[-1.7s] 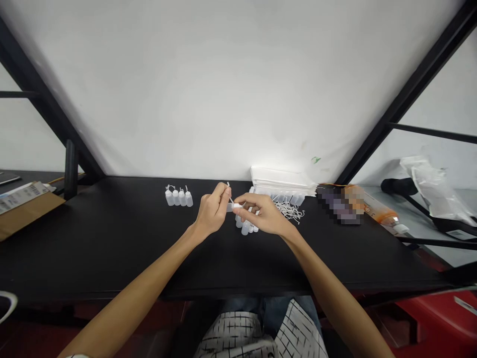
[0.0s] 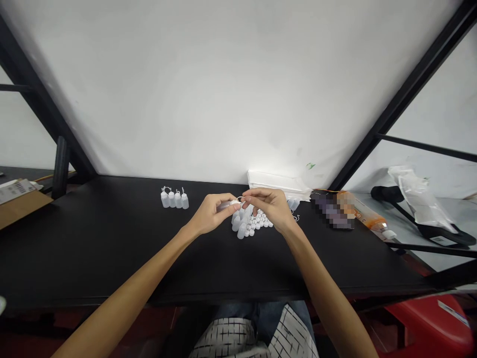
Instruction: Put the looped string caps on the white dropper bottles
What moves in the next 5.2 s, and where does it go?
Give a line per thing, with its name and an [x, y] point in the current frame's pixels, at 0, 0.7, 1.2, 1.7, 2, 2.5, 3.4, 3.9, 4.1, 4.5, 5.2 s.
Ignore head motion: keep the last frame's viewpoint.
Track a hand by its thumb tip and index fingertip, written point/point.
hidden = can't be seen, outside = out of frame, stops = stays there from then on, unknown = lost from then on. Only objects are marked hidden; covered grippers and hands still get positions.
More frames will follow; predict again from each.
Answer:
left hand: [241, 205]/[241, 211] [238, 200]/[237, 210] [239, 198]/[236, 209] [239, 198]/[235, 210] [239, 198]/[237, 210] [240, 197]/[236, 210] [239, 198]/[236, 210] [238, 198]/[234, 209] [239, 199]/[234, 212] stops

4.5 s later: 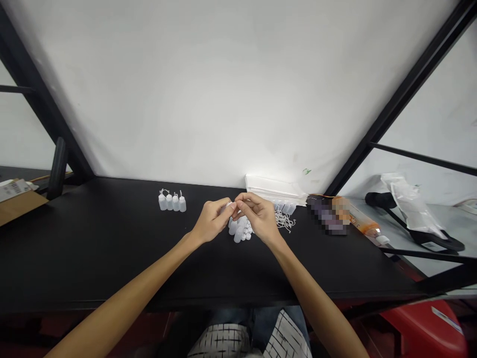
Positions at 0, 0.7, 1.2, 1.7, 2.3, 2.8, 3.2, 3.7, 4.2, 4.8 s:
white dropper bottle with looped cap: [227, 209] [226, 209] [216, 204] [192, 207] [190, 205] stops
left hand: [235, 203]/[228, 218] [236, 202]/[231, 218] [207, 179]/[217, 190] [147, 159]/[172, 173] [152, 159]/[176, 175] [155, 160]/[178, 176] [174, 163]/[182, 177] [239, 233]/[240, 224] [242, 235]/[240, 234] [239, 241]/[242, 237]
right hand: [237, 202]/[235, 203] [237, 200]/[237, 202] [230, 196]/[228, 195] [200, 195]/[195, 196] [197, 197]/[191, 196] [193, 196]/[187, 194] [201, 194]/[195, 191] [274, 189]/[270, 189] [290, 191]/[287, 191] [288, 213]/[294, 220]

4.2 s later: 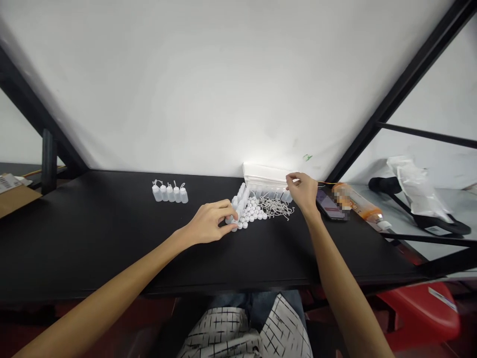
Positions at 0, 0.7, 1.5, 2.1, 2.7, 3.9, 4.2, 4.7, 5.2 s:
white dropper bottle: [234, 225] [234, 226] [235, 231] [219, 191] [234, 208] [232, 207] [232, 207] [231, 202] [232, 203]
white string cap tether: hidden hidden hidden [265, 190] [245, 202] [237, 203] [237, 204] [242, 200] [242, 200]
left hand: [238, 224]/[236, 223] [235, 229]/[238, 226] [240, 238]/[241, 229] [224, 191]/[219, 184] [236, 210]/[242, 203] [235, 202]/[233, 204] stops
right hand: [289, 178]/[286, 179] [287, 201]/[293, 207] unknown

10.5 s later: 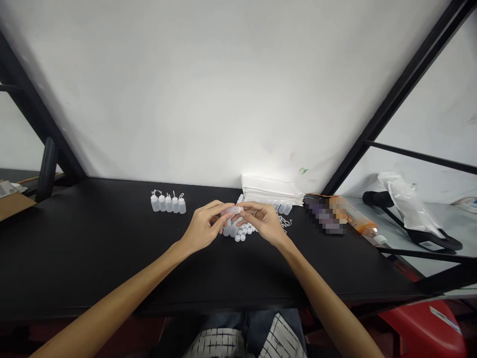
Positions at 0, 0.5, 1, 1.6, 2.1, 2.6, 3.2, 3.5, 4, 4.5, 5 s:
white dropper bottle: [232, 212] [233, 214] [233, 216] [229, 213] [230, 215] [233, 214] [219, 205] [220, 207] [220, 209] [222, 211] [227, 215]
white string cap tether: [241, 210] [242, 211] [241, 213] [239, 211] [240, 214] [243, 209] [233, 189] [236, 194] [225, 192] [220, 194] [226, 201]
small white nozzle cap: hidden hidden hidden hidden hidden [243, 238] [243, 238] [243, 238] [246, 241] [246, 240] [236, 208]
left hand: [231, 214]/[238, 207] [231, 218]/[241, 209] [230, 219]/[243, 211] [232, 216]/[236, 208] [231, 217]/[239, 211] [234, 219]/[237, 211] [227, 205]/[224, 192] [228, 207]/[231, 198] [229, 212]/[229, 198] [231, 216]/[229, 203] [234, 220]/[234, 212]
right hand: [240, 214]/[235, 208] [241, 215]/[235, 211] [242, 215]/[238, 213] [240, 217]/[234, 208] [240, 217]/[231, 213] [249, 209]/[242, 207] [252, 219]/[253, 222] [246, 234]/[246, 235] [253, 239]/[250, 243] [251, 240]/[250, 245] [237, 211]/[235, 207]

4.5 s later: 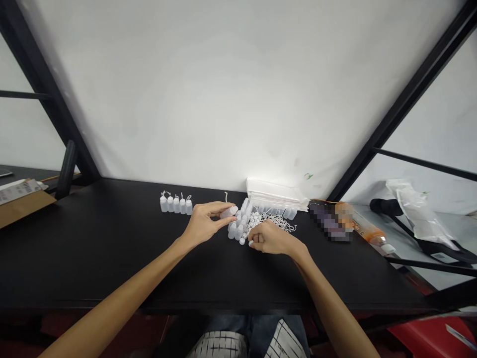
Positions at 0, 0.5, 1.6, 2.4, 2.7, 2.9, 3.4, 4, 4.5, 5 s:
white string cap tether: [227, 197] [232, 204] [235, 207] [234, 206] [234, 204] [233, 204] [234, 203] [234, 202] [232, 201] [226, 201]
small white nozzle cap: [251, 243] [243, 210] [240, 213] stops
left hand: [238, 218]/[236, 206] [240, 222]/[240, 215] [234, 216]/[233, 223] [233, 217]/[232, 220] [233, 217]/[232, 218] [232, 215]/[232, 218] [233, 216]/[233, 216] [234, 216]/[235, 214] stops
right hand: [255, 244]/[255, 248] [244, 214]/[242, 210] [238, 209]/[245, 223] [238, 211]/[239, 220] [242, 207]/[238, 214] [238, 217]/[236, 212] [241, 215]/[237, 210] [239, 213]/[239, 215] stops

